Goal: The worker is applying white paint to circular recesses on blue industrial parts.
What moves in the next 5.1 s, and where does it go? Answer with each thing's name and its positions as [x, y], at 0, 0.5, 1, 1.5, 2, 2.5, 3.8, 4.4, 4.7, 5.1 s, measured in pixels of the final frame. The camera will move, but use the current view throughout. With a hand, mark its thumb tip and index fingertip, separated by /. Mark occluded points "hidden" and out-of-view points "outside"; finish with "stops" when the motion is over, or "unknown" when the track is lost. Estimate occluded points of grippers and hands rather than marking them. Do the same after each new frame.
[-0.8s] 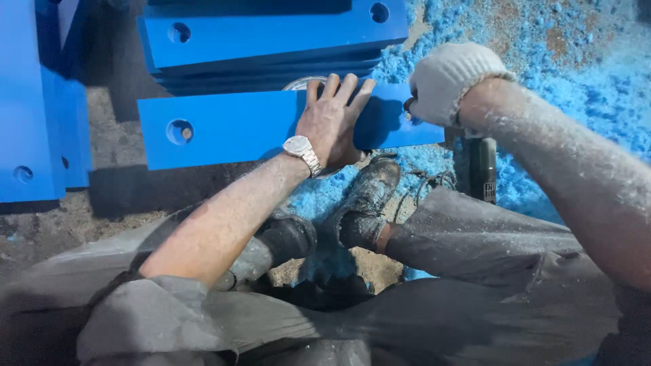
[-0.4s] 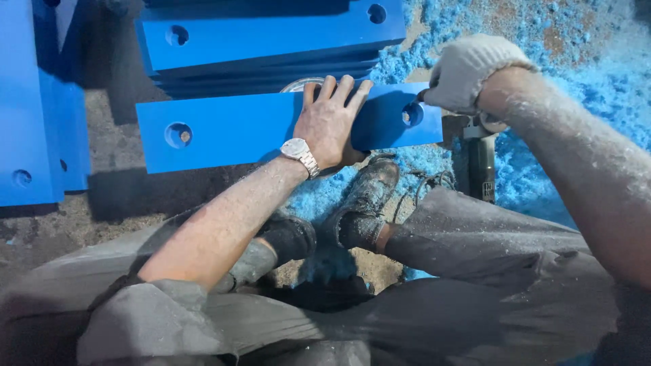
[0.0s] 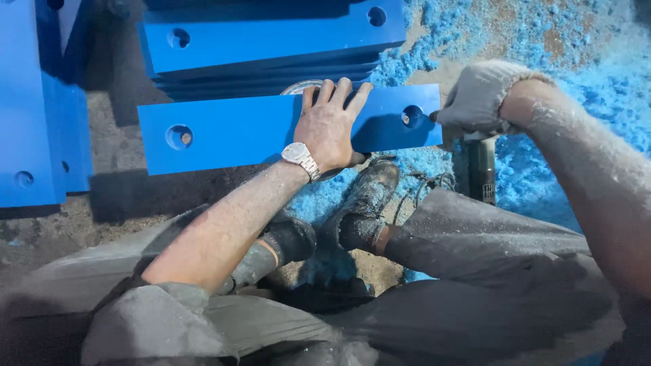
blue plate with two holes: [293, 129] [286, 131] [313, 144] [294, 111] [283, 127] [284, 128] [280, 129] [273, 132] [190, 137] [78, 128]
small black-handled hand tool: [437, 117] [451, 88] [442, 102] [465, 86] [429, 105] [429, 107] [426, 105] [436, 80] [354, 121] [348, 141]
left hand: [360, 161]/[368, 83] [347, 176]/[365, 100] [349, 201]/[352, 158] [321, 149]/[345, 81] [338, 157]/[356, 82] [337, 157]/[360, 81] [351, 158]/[357, 79] [286, 175]/[297, 91] [197, 183]/[181, 100] [92, 175]/[38, 119]
right hand: [438, 123]/[456, 124] [460, 100]/[468, 88] [449, 115]/[454, 101] [466, 103]/[465, 83] [433, 111]/[437, 102] [435, 112]/[446, 108] [431, 114]/[449, 98] [442, 89]/[442, 74] [363, 131]/[364, 118] [355, 155]/[355, 145]

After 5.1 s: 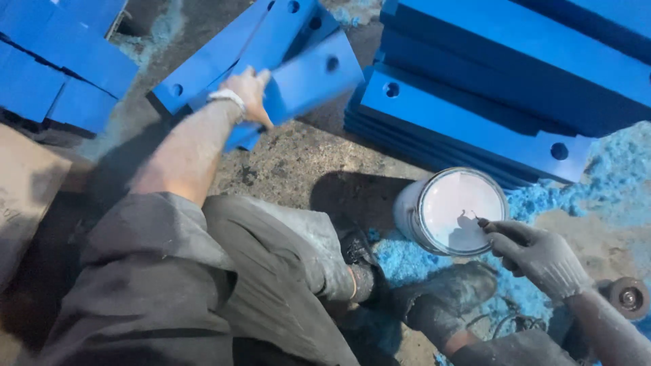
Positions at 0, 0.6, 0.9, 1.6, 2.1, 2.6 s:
blue plate with two holes: [277, 95] [251, 40] stops
blue plate with two holes: [472, 123] [472, 123] [460, 114] [470, 130] [460, 167] [455, 197]
small black-handled hand tool: [488, 225] [484, 227] [482, 221] [508, 236] [631, 225] [611, 247]
left hand: [270, 133]/[264, 77] [367, 124]/[374, 104] [388, 121]/[406, 81] [448, 159]/[474, 100] [425, 202]/[456, 133] [466, 244]/[507, 180]
right hand: [492, 241]/[491, 231] [483, 237]/[485, 228] [481, 235]/[481, 223] [508, 248]/[503, 230] [623, 241]/[626, 217] [614, 257]/[618, 256]

